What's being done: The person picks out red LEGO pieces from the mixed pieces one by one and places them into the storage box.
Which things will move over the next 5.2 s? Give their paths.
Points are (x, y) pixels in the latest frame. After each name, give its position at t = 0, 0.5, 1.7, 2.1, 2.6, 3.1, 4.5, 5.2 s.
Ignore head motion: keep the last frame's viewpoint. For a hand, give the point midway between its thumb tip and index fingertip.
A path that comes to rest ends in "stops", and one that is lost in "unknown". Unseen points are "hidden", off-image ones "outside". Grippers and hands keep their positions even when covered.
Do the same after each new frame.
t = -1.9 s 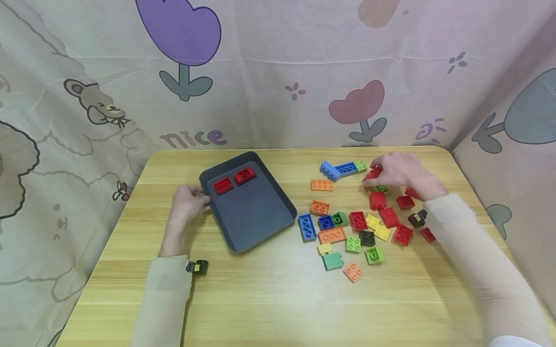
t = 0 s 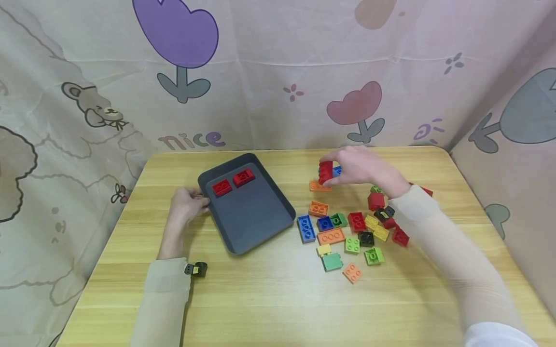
long red LEGO brick: (326, 172) (308, 171) (274, 182) (259, 186) (248, 189) (237, 197) (224, 211) (224, 212)
right hand: (318, 175) (298, 175) (264, 183) (249, 188) (238, 190) (228, 201) (217, 217) (215, 217)

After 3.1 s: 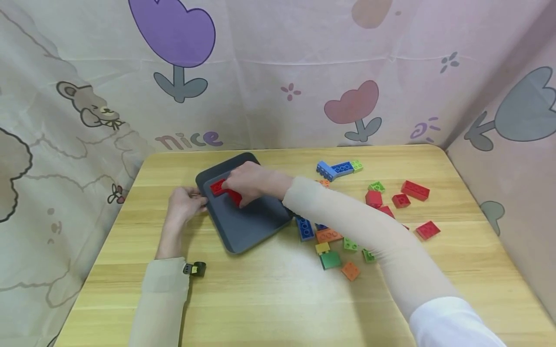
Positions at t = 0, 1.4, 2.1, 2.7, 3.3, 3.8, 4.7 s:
long red LEGO brick: (235, 197) (222, 210) stops
right hand: (226, 201) (215, 216) (213, 216) (212, 215) (223, 206) (234, 197) (275, 186)

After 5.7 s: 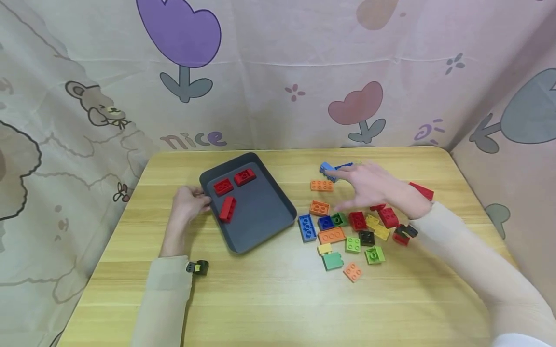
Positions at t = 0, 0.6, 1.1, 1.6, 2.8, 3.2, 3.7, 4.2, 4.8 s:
red 2x3 LEGO brick: (358, 221) (358, 221) (358, 221) (357, 219) (357, 213) (353, 208) (344, 203) (327, 195) (310, 191)
right hand: (325, 191) (347, 211) (351, 222) (350, 224) (350, 218) (347, 213) (337, 207) (320, 200) (302, 195)

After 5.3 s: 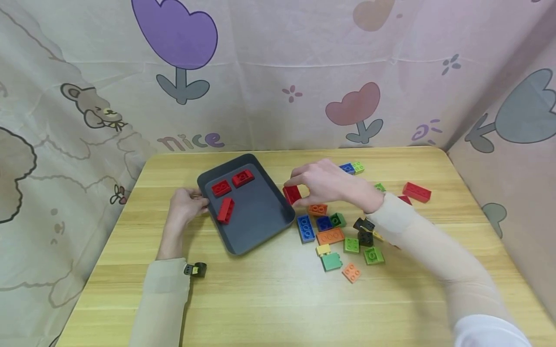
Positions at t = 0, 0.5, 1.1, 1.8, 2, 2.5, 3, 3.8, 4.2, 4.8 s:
red 2x3 LEGO brick: (292, 195) (277, 202) (263, 210) (246, 222) (241, 227) (237, 235) stops
right hand: (283, 200) (267, 208) (253, 215) (236, 229) (233, 234) (231, 242) (232, 243) (230, 243) (229, 238) (238, 226)

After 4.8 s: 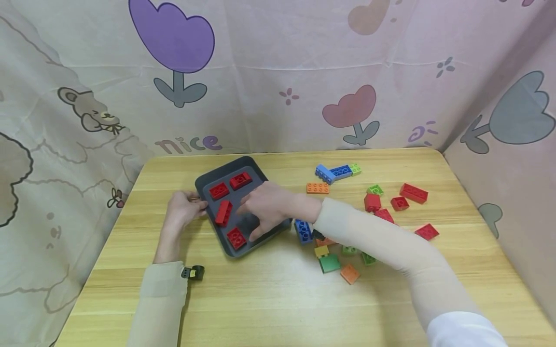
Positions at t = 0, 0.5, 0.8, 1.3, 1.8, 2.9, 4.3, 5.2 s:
right hand: (235, 228) (255, 216) (270, 210) (292, 206) (316, 201) (358, 199) (365, 206) (362, 201)

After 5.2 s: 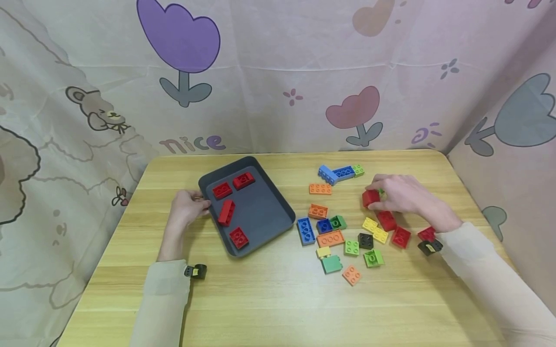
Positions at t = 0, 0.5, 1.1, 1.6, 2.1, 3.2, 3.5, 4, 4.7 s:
small red LEGO brick: (371, 199) (359, 195) (344, 190) (329, 188) (311, 187) (272, 184) (265, 186) (255, 188) (247, 194)
right hand: (365, 202) (354, 197) (338, 193) (324, 192) (305, 190) (264, 188) (257, 189) (246, 190) (237, 196)

